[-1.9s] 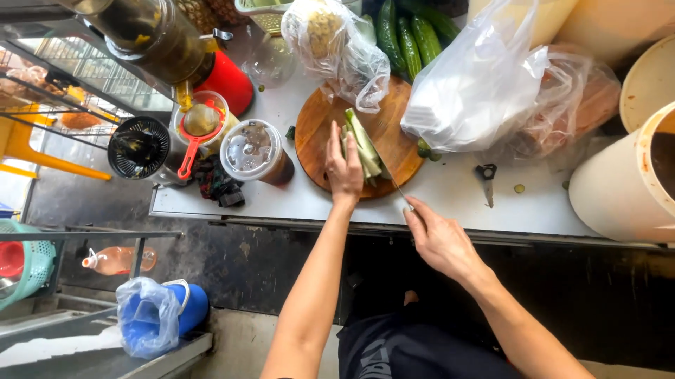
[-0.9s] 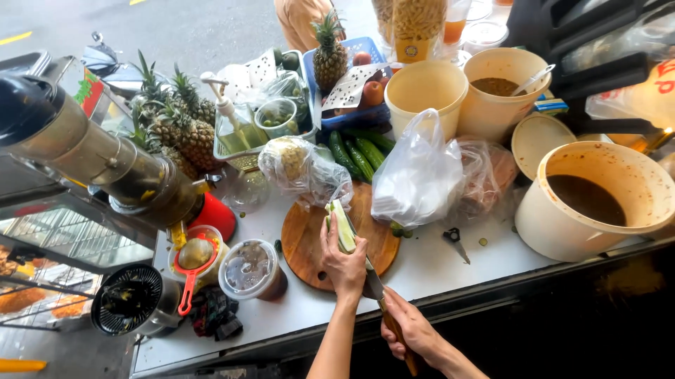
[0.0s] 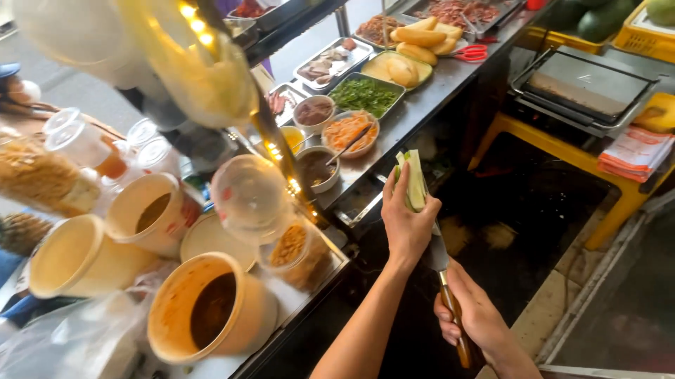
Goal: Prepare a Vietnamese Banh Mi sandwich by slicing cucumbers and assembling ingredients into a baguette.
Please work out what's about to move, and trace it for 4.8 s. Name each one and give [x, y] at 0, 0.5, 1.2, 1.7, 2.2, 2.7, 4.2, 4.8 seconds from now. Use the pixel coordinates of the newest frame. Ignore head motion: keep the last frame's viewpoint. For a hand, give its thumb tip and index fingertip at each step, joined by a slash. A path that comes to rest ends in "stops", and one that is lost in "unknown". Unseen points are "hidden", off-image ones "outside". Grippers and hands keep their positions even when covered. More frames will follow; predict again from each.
wooden-handled knife: [441, 265] [440, 125] [445, 53] [413, 57] [447, 60] [399, 66] [398, 72] [398, 72]
bunch of cucumber sticks: [412, 179] [405, 94] [367, 92] [376, 83] stops
split baguette: [399, 69] [399, 69] [399, 69] [399, 69] [405, 56] [417, 79] [451, 17] [387, 89]
metal tongs: hidden [469, 28] [469, 28] [469, 28] [469, 28] [469, 28] [469, 28] [407, 58]
left hand: [429, 196]/[402, 159] [422, 86]/[400, 75] [385, 71]/[371, 66] [398, 60]/[394, 60] [421, 60]/[404, 60] [428, 80]/[410, 85] [470, 24]/[442, 22] [411, 88]/[378, 94]
right hand: [446, 265]/[433, 253] [445, 108]/[434, 112] [455, 34]/[445, 46] [426, 38]/[417, 47] [466, 47]/[455, 50] [416, 70]/[407, 58] [470, 24]/outside [421, 50]/[413, 46]

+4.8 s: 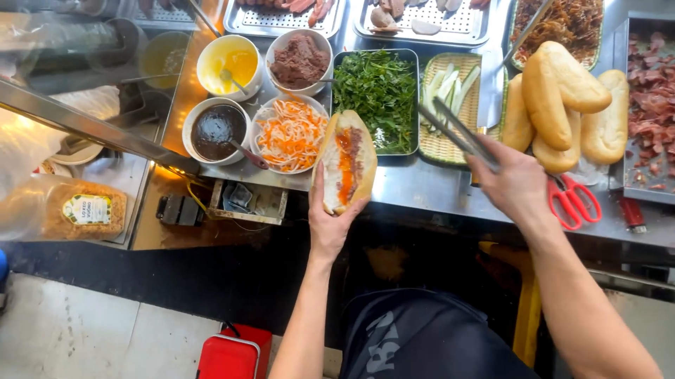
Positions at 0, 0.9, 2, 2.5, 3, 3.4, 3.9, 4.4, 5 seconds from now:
split baguette: [346, 163] [354, 127] [357, 109] [371, 103] [389, 102] [397, 92] [375, 85] [382, 62] [390, 22]
metal tongs: [461, 135] [387, 137] [400, 143] [428, 124] [479, 113] [429, 139] [440, 91] [451, 13] outside
pinch of green herbs: hidden [348, 105] [344, 87] [371, 99] [390, 99] [394, 94] [371, 89] [379, 69] [388, 32]
few cucumber strips: hidden hidden hidden hidden [449, 71] [393, 73] [377, 74] [382, 51] [393, 27]
pale pork roll slice: [425, 26] [425, 26] [425, 26] [425, 26] [425, 26] [425, 26] [425, 26] [428, 22] [402, 24]
left hand: [365, 199]/[321, 161] [382, 169]/[321, 124] [387, 150]/[324, 109] [398, 144]/[337, 102] [409, 143]/[360, 97] [421, 135]/[367, 89] [394, 120]/[354, 80] [405, 98]/[357, 58] [410, 62]/[362, 16]
right hand: [471, 159]/[483, 135] [396, 164]/[409, 134] [412, 165]/[421, 140] [432, 155]/[443, 126] [481, 130]/[492, 118] [439, 153]/[449, 136] [441, 121]/[459, 95] [463, 24]/[460, 10] [483, 8]/outside

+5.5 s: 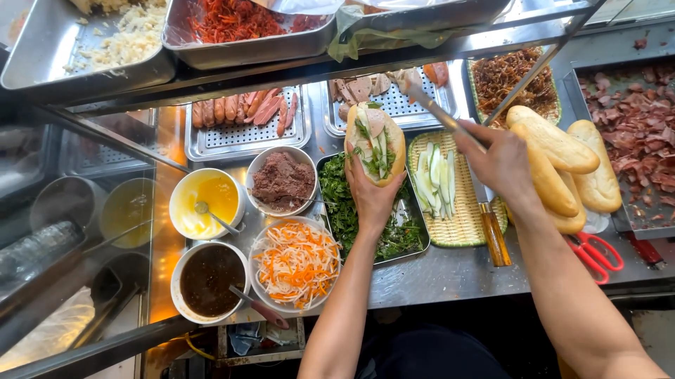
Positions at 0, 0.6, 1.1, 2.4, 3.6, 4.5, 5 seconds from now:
split baguette: [374, 143] [350, 156] [352, 137] [205, 193] [209, 176] [645, 200] outside
metal tongs: [445, 118] [396, 108] [398, 165] [290, 121] [284, 152] outside outside
pinch of green herbs: [374, 155] [351, 171] hidden hidden hidden hidden hidden
few cucumber strips: [380, 151] [359, 167] hidden hidden hidden hidden hidden
pale pork roll slice: [374, 122] [344, 134] [349, 118] [188, 165] [200, 152] hidden hidden
reddish ham slice: [432, 76] [343, 155] [347, 137] [194, 192] [211, 173] [638, 199] [673, 201]
peppered pork roll slice: hidden hidden [362, 154] [217, 211] [219, 193] [632, 225] [666, 223]
pink sausage strips: hidden hidden hidden [264, 124] [220, 156] [576, 180] [623, 190]
left hand: [405, 174]/[345, 141] [384, 181]/[318, 161] [386, 163]/[324, 142] [259, 207]/[178, 210] [256, 197]/[182, 187] [659, 257]/[593, 189] outside/[635, 190]
right hand: [456, 140]/[463, 122] [405, 122]/[405, 108] [422, 180]/[421, 159] [301, 135]/[307, 125] [303, 176]/[308, 153] outside outside

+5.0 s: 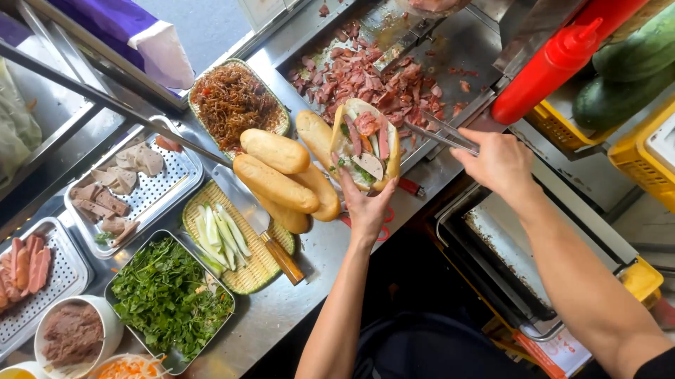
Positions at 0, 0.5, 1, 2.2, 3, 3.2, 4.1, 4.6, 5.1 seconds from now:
split baguette: [365, 145] [370, 126] [375, 119] outside outside outside outside outside [29, 300]
metal tongs: [445, 134] [427, 149] [472, 102] outside outside outside outside outside outside
peppered pork roll slice: [369, 165] [372, 144] [382, 143] hidden hidden hidden hidden hidden hidden
pink sausage strips: [367, 137] [380, 120] [382, 114] [116, 317] outside outside [37, 335] [89, 275] [143, 212]
portion of chopped roast meat: [367, 124] [372, 112] [376, 115] outside outside outside outside outside [41, 311]
pinch of pale meat floss: hidden hidden hidden hidden outside outside outside outside [15, 295]
left hand: [396, 178]/[335, 154] [397, 161]/[339, 129] [405, 154]/[344, 125] outside outside outside outside outside [80, 331]/[22, 303]
right hand: [456, 150]/[466, 129] [447, 170]/[447, 153] [471, 125]/[482, 104] outside outside outside outside outside outside

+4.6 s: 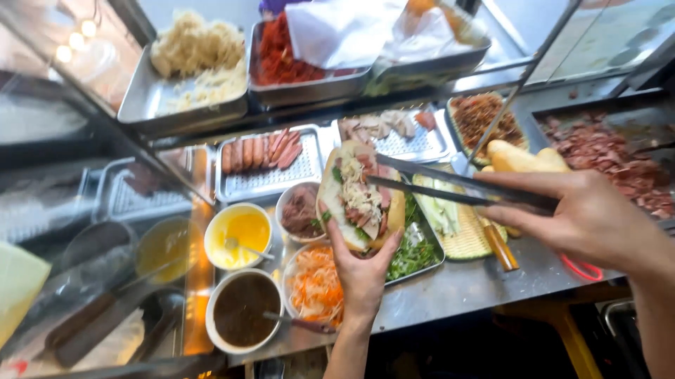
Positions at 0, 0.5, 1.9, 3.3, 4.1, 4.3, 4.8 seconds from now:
split baguette: [361, 197] [485, 140] [497, 182] [495, 155] [533, 141] [536, 140] [529, 143]
metal tongs: [459, 186] outside [587, 207] [559, 153] [563, 96] [558, 101] [640, 75]
pink sausage strips: [415, 158] [511, 128] [526, 170] hidden [550, 131] stops
portion of chopped roast meat: [369, 205] [485, 152] hidden hidden hidden hidden hidden
pinch of pale meat floss: [355, 187] [480, 131] [494, 189] hidden hidden hidden hidden
pinch of orange shreds: hidden outside [502, 167] [499, 168] [532, 138] [535, 135] [528, 136]
pinch of brown shreds: hidden hidden hidden hidden [534, 84] [533, 90] [588, 53]
left hand: [400, 232]/[331, 196] [524, 178]/[454, 141] [529, 225]/[458, 180] [522, 195]/[466, 156] [567, 171]/[501, 146] [570, 168]/[504, 145] [562, 169]/[496, 145]
right hand: [493, 215]/[485, 177] outside [620, 240]/[622, 206] [597, 173]/[591, 145] [576, 111]/[574, 99] [570, 113]/[567, 99] [664, 94]/[663, 76]

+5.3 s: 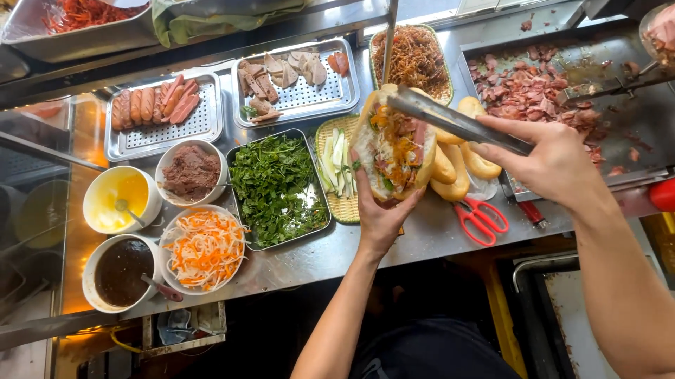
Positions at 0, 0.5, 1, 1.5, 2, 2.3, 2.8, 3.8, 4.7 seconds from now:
split baguette: [393, 144] [387, 125] [397, 120] [390, 129] [372, 171] [324, 194] [293, 229] [113, 341] [115, 325]
metal tongs: [456, 122] [491, 71] [499, 58] [468, 151] [358, 143] [298, 138] [268, 171] [161, 290] [145, 334]
pink sausage strips: [420, 134] [411, 108] [419, 103] [412, 109] [394, 151] [331, 172] [298, 207] [111, 316] hidden
pinch of orange shreds: [394, 153] [392, 129] [401, 123] [393, 134] [380, 176] [330, 198] [298, 234] [120, 340] hidden
pinch of brown shreds: [392, 118] [383, 104] [391, 100] [384, 110] [361, 154] [305, 179] [273, 219] [90, 338] hidden
pinch of pickled carrot and daikon: hidden hidden hidden hidden hidden hidden hidden [84, 289] [108, 327]
left hand: [420, 192]/[355, 147] [418, 170]/[351, 130] [427, 154]/[363, 124] [424, 162]/[353, 133] [412, 226]/[323, 190] [333, 235]/[290, 207] [271, 253]/[251, 240] outside/[108, 332] [99, 368]/[111, 315]
right hand: [480, 152]/[483, 119] [501, 90]/[510, 67] [514, 75]/[519, 58] [506, 170]/[500, 143] [400, 158]/[382, 154] [335, 177]/[313, 165] [307, 202]/[282, 199] [188, 313]/[185, 280] [178, 362]/[168, 318]

